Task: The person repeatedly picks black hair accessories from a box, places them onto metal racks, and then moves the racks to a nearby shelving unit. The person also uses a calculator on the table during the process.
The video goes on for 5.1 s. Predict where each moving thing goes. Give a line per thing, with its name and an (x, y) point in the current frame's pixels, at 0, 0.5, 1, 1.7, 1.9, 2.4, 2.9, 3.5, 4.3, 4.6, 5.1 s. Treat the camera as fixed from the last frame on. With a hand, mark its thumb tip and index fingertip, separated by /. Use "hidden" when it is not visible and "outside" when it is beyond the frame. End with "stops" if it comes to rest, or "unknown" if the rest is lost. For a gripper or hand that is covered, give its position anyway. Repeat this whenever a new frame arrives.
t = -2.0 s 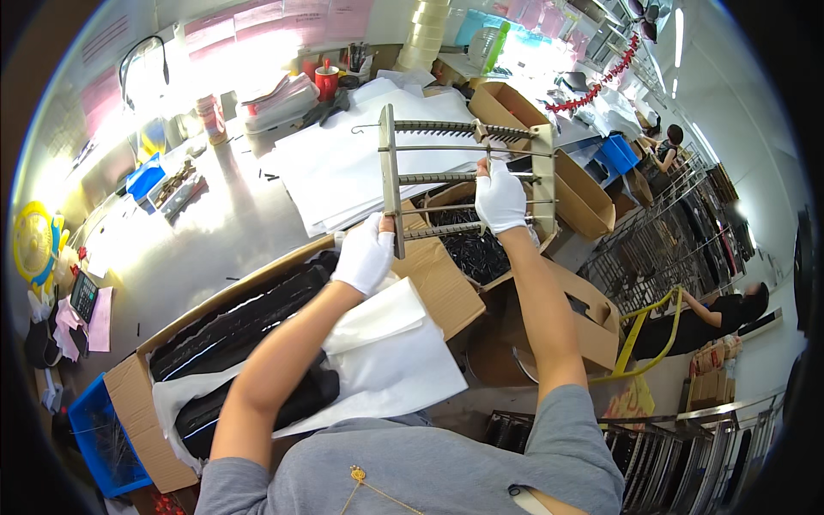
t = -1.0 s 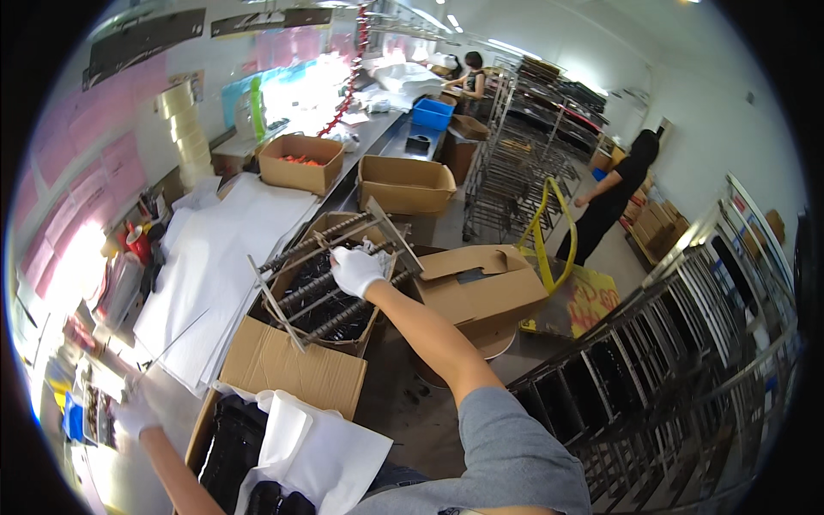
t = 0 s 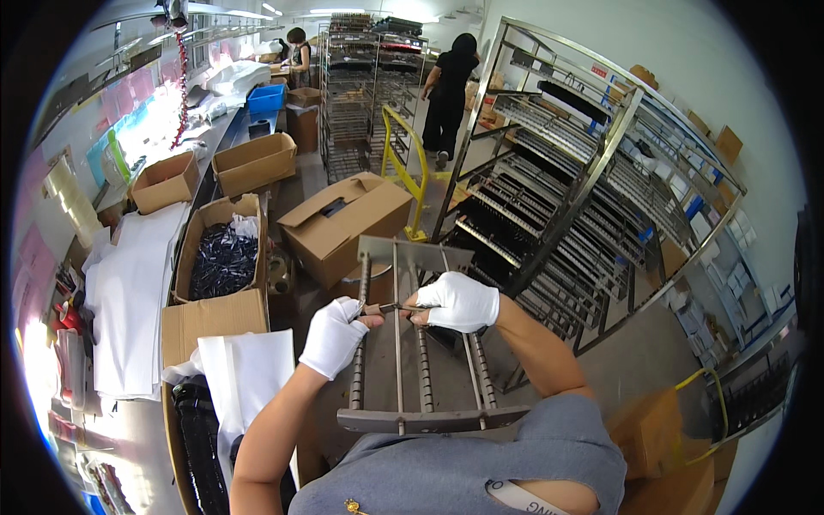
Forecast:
metal slotted rack: (415, 337) (461, 271) (507, 186) (521, 169) stops
thin hooked wire rod: (402, 308) (370, 315) (348, 320) (341, 337) (346, 337) (360, 338) (362, 337) (362, 337) (368, 331) (369, 329) (377, 329)
small metal clip: (372, 310) (361, 301) (353, 295) hidden hidden hidden hidden hidden hidden hidden hidden
left hand: (374, 321)/(372, 307) (402, 245)/(400, 257) (345, 291)/(347, 302) (367, 351)/(368, 358) (371, 353)/(373, 360) (381, 357)/(383, 362) (384, 356)/(384, 362) (383, 356)/(384, 362) (386, 356)/(390, 362) (386, 353)/(388, 359) (391, 352)/(395, 359)
right hand: (418, 322)/(410, 311) (457, 241)/(453, 240) (508, 180)/(522, 187) (518, 156)/(527, 162) (520, 161)/(528, 167) (521, 164)/(530, 167) stops

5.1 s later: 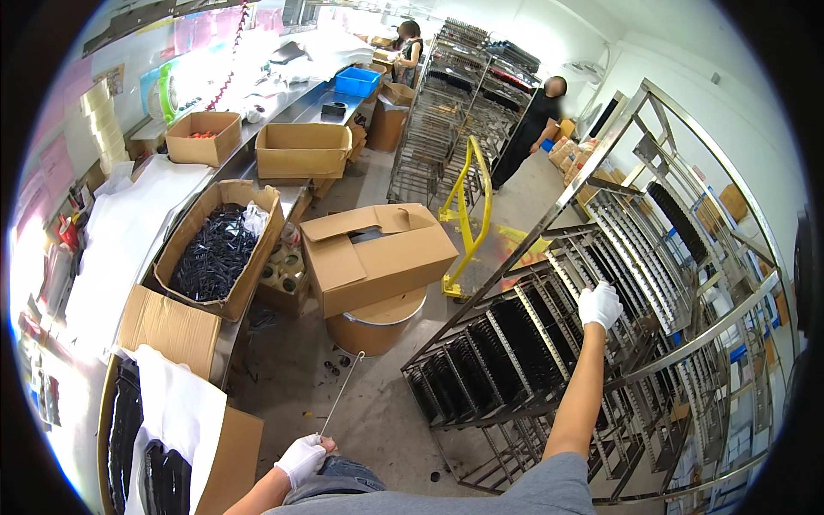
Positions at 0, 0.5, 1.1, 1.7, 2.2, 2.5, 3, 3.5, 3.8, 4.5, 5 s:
metal slotted rack: hidden (539, 334) (544, 328) (372, 369) (146, 421) (118, 458) (121, 443) (53, 415) hidden hidden (54, 422)
thin hooked wire rod: (331, 412) (335, 417) (305, 422) (217, 413) hidden hidden hidden hidden hidden hidden hidden
small metal clip: hidden hidden hidden (361, 325) (117, 358) (89, 404) (96, 390) (43, 373) hidden hidden hidden
bunch of curved black pieces: hidden hidden hidden (401, 425) (196, 451) (163, 488) (153, 482) (91, 436) (82, 439) hidden (79, 414)
bunch of curved black pieces: hidden hidden hidden (312, 327) (71, 398) (61, 436) (62, 399) hidden hidden hidden hidden
left hand: (333, 443)/(335, 449) (334, 446)/(337, 454) (313, 460)/(317, 464) (249, 450)/(256, 453) unknown
right hand: (590, 287)/(601, 291) (584, 292)/(599, 287) (544, 325)/(562, 312) (380, 388)/(395, 392) (184, 428)/(202, 447) (150, 465)/(158, 485) (148, 468)/(155, 490) (87, 436)/(96, 442) (70, 435)/(74, 431) (55, 412)/(57, 408) (100, 422)/(99, 414)

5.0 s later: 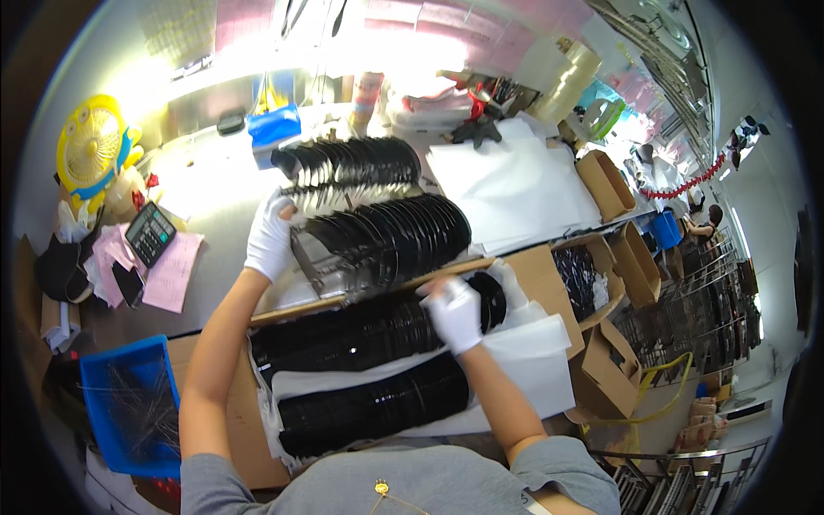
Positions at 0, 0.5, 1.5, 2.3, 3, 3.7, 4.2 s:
metal slotted rack: (367, 212) (382, 224) stops
bunch of curved black pieces: (386, 238) (391, 239) (372, 242) (368, 255) (315, 260) (355, 260) (365, 272)
bunch of curved black pieces: (348, 165) (367, 175) stops
left hand: (286, 226)/(293, 207) (346, 230)/(349, 209) (371, 252)/(385, 225) (332, 241)/(333, 241) (318, 243)/(321, 239) (327, 239)/(338, 236) (352, 276)/(361, 260)
right hand: (425, 284)/(427, 276) (417, 241)/(454, 219) (364, 278)/(383, 251) (417, 234)/(401, 249) (377, 262)/(420, 241) (372, 270)/(369, 266) (379, 282)/(379, 280)

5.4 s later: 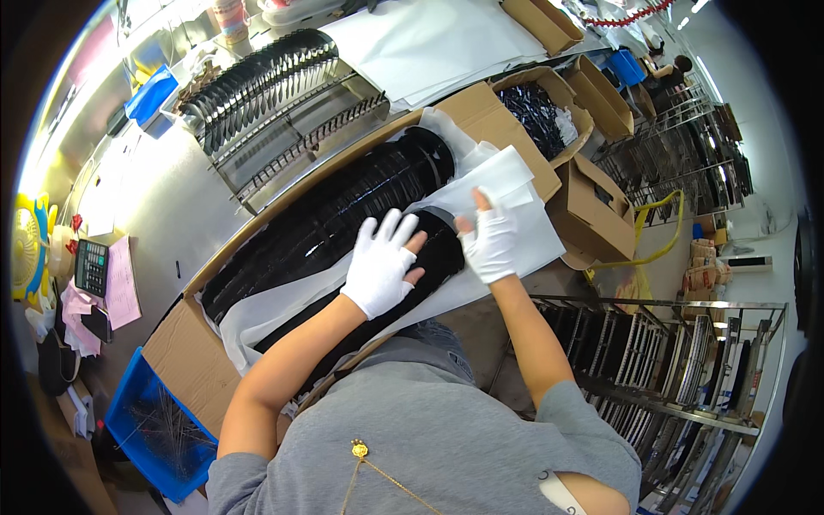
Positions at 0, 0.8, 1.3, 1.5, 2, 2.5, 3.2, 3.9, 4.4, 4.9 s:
bunch of curved black pieces: (257, 84) (257, 84) (259, 78) (298, 33) (245, 159) (230, 122) (222, 185) (210, 136) (333, 188) (446, 225)
left hand: (417, 272)/(419, 236) (317, 173)/(316, 156) (328, 179)/(317, 157) (316, 139)/(307, 118) (236, 146)/(233, 143) (226, 151)/(231, 141) (217, 166)/(230, 161) (212, 167)/(220, 160) (340, 182)/(353, 161) (279, 151)/(256, 137)
right hand: (454, 221)/(471, 193) (315, 68)/(340, 55) (325, 54)/(309, 70) (302, 53)/(298, 73) (267, 97)/(302, 73) (226, 87)/(226, 92) (222, 110)/(241, 92) (208, 106)/(206, 107) (339, 215)/(336, 186) (458, 231)/(481, 219)

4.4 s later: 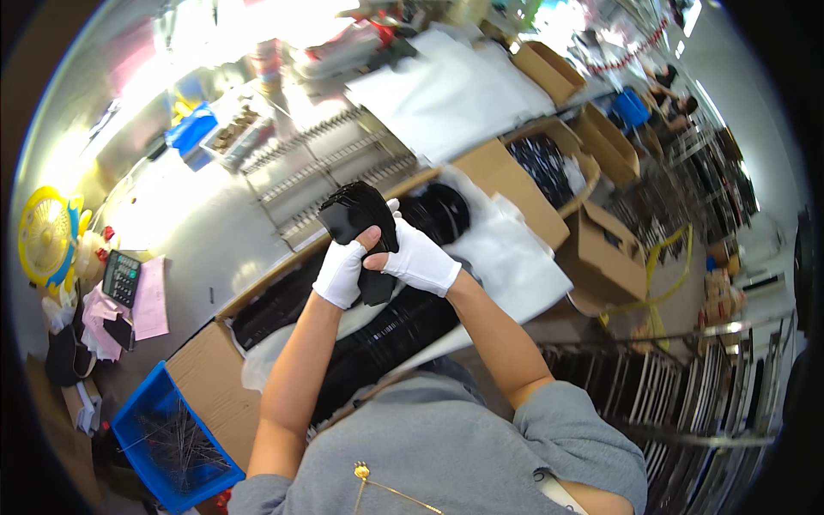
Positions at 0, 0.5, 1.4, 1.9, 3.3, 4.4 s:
metal slotted rack: (324, 174) (324, 174) (407, 111) (516, 99) (486, 65) (518, 145)
thin hooked wire rod: hidden hidden hidden hidden (450, 55) (162, 474)
bunch of curved black pieces: (363, 234) (461, 272) hidden hidden hidden hidden
left hand: (371, 229)/(381, 212) (315, 198)/(294, 183) (326, 111)/(327, 127) (408, 136)/(404, 135) (412, 14)/(410, 20) outside
right hand: (368, 258)/(365, 233) (473, 278)/(495, 267) (444, 173)/(465, 135) (543, 101)/(545, 99) (509, 69)/(508, 68) (533, 163)/(534, 135)

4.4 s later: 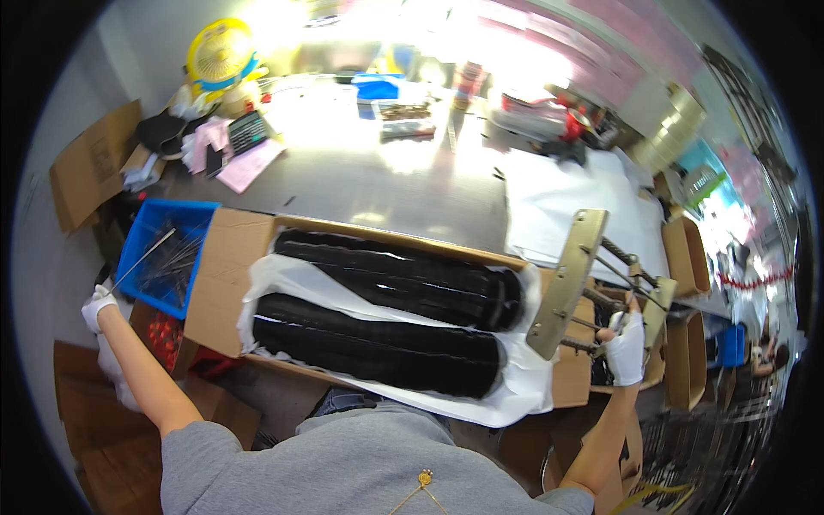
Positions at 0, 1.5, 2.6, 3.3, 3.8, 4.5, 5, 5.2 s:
metal slotted rack: (603, 294) outside hidden hidden hidden hidden hidden hidden
metal slotted rack: hidden hidden outside (553, 450) (537, 275) (362, 141) (394, 163) (392, 162)
bunch of curved black pieces: hidden hidden (467, 505) (545, 419) (541, 266) (317, 133) (418, 199) (424, 203)
left hand: (83, 299)/(88, 287) (518, 358)/(529, 361) outside (335, 263)/(343, 256) (348, 98)/(362, 101) (381, 78)/(387, 75) (336, 167)/(348, 153) (349, 162)/(358, 148)
right hand: (602, 317)/(622, 295) outside outside (608, 459)/(584, 465) (610, 325)/(576, 333) (414, 169)/(392, 156) (492, 187)/(482, 187) (458, 202)/(479, 195)

